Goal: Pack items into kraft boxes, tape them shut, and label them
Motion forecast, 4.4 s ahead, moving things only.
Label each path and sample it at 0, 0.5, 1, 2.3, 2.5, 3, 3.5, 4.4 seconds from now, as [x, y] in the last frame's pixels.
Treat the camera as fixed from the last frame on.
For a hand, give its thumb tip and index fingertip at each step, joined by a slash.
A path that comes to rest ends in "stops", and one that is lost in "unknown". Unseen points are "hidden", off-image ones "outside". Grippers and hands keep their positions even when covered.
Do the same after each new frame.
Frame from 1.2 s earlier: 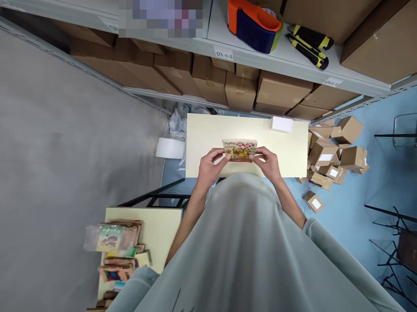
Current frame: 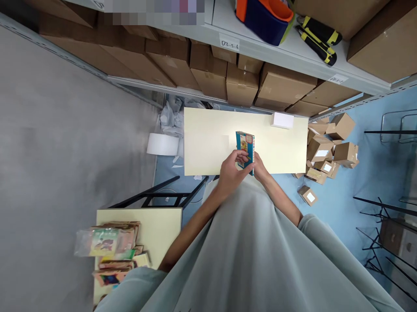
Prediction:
colorful small picture book: [245, 151] [221, 143] [198, 124] stops
white foam wrap sheet: hidden hidden hidden [201, 152] [204, 149] [236, 149] stops
left hand: [250, 161]/[244, 153] [211, 148]/[212, 147] [188, 134]/[189, 128] [205, 158]/[207, 151] [211, 157]/[214, 156] [262, 154]/[263, 156] [276, 155]/[277, 153] [203, 135]/[199, 130]
right hand: [246, 147]/[238, 153] [226, 147]/[227, 143] [204, 126]/[205, 123] [214, 151]/[218, 155] [219, 152]/[225, 157] [273, 147]/[274, 154] [288, 145]/[289, 151] [226, 133]/[227, 135]

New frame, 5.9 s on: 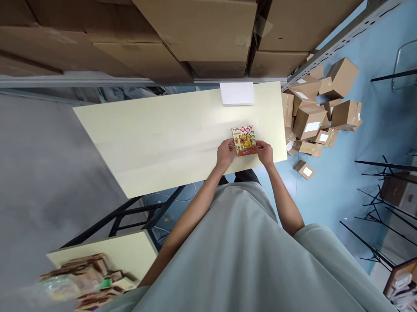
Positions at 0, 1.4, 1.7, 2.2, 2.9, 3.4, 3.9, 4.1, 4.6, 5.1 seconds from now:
colorful small picture book: [244, 140] [244, 140] [247, 139] [228, 140] [225, 142] [216, 144] [203, 146] [204, 149] [204, 150] [218, 144]
white foam wrap sheet: [186, 153] [186, 153] [181, 147] [173, 148] [173, 149] [165, 152] [164, 155] [162, 156] [162, 157] [168, 155]
left hand: [234, 147]/[235, 141] [239, 152]/[240, 143] [246, 154]/[248, 145] [224, 146]/[220, 145] [214, 149]/[216, 145] [214, 150]/[216, 144] [190, 154]/[196, 152] [190, 156]/[194, 151] [196, 159]/[197, 151] [210, 154]/[211, 146]
right hand: [253, 145]/[253, 145] [252, 137]/[257, 139] [252, 138]/[254, 142] [226, 158]/[222, 152] [231, 142]/[235, 140] [213, 150]/[215, 145] [193, 156]/[193, 151] [206, 153]/[209, 148] [202, 148]/[213, 152] [221, 144]/[227, 146]

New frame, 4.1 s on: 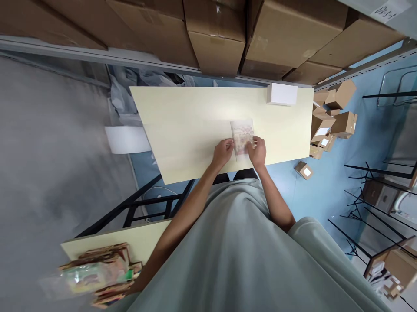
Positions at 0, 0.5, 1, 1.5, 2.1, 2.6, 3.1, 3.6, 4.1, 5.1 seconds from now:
colorful small picture book: [243, 140] [244, 140] [259, 136] [252, 139] [236, 139] [247, 140] [226, 139] stops
white foam wrap sheet: [208, 142] [210, 143] [219, 141] [215, 142] [209, 141] [213, 141] [206, 141] [216, 141] stops
left hand: [232, 144]/[234, 141] [236, 148]/[236, 141] [250, 144]/[249, 137] [246, 144]/[247, 140] [225, 143]/[227, 139] [237, 144]/[237, 139] [217, 144]/[222, 144] [216, 149]/[215, 140] [223, 156]/[219, 143] [222, 156]/[220, 144]
right hand: [248, 143]/[249, 139] [248, 138]/[254, 142] [264, 136]/[268, 138] [253, 140]/[256, 140] [244, 140]/[247, 139] [250, 138]/[256, 140] [222, 147]/[225, 144] [247, 133]/[247, 132] [376, 7]/[367, 3] unknown

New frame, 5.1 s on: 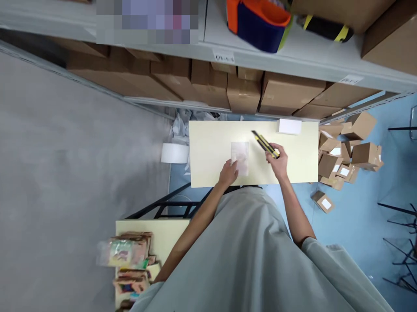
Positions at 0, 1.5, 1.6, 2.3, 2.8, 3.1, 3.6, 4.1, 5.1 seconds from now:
yellow and black utility knife: hidden [229, 152] [229, 152] [227, 159] [229, 174] [229, 183] [248, 173] [315, 86] [326, 47]
left hand: [236, 171]/[236, 162] [223, 146]/[219, 149] [223, 145]/[219, 149] [223, 146]/[219, 148] [223, 145]/[220, 149] [223, 145]/[220, 148] [223, 146]/[221, 149] [232, 171]/[225, 156] [237, 175]/[231, 163]

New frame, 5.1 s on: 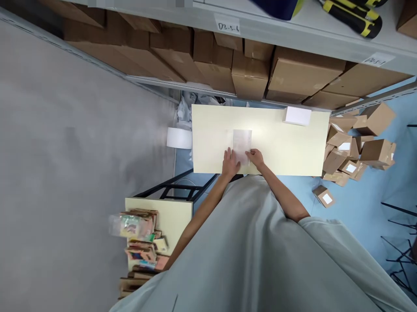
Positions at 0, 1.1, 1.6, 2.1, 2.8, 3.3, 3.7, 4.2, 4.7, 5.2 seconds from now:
colorful small picture book: [242, 146] [266, 150] [258, 154] [259, 157] [245, 155] [224, 151] [206, 136] [199, 124] stops
white foam wrap sheet: [241, 146] [265, 150] [258, 154] [258, 157] [245, 155] [224, 151] [206, 136] [199, 124] stops
left hand: [238, 163]/[233, 150] [266, 156]/[265, 155] [250, 157]/[249, 154] unknown
right hand: [246, 152]/[248, 153] [266, 160]/[266, 155] [265, 157]/[265, 156] [262, 156]/[264, 157] [250, 154]/[250, 154] [227, 152]/[232, 150] [210, 135]/[216, 134] [208, 126]/[212, 122] [202, 147]/[208, 144] [167, 225]/[175, 213]

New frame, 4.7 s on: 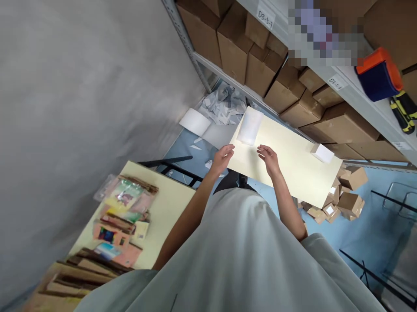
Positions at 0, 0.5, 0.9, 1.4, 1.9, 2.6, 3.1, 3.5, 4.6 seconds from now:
kraft box with white label: hidden outside outside outside outside outside [195, 242] [279, 180] [292, 164]
left hand: [235, 152]/[233, 147] [191, 225]/[192, 216] outside outside outside outside outside/[165, 295] [274, 212]/[274, 207] [287, 176]/[292, 179]
right hand: [260, 148]/[259, 147] [216, 207]/[217, 198] outside/[145, 289] outside unknown

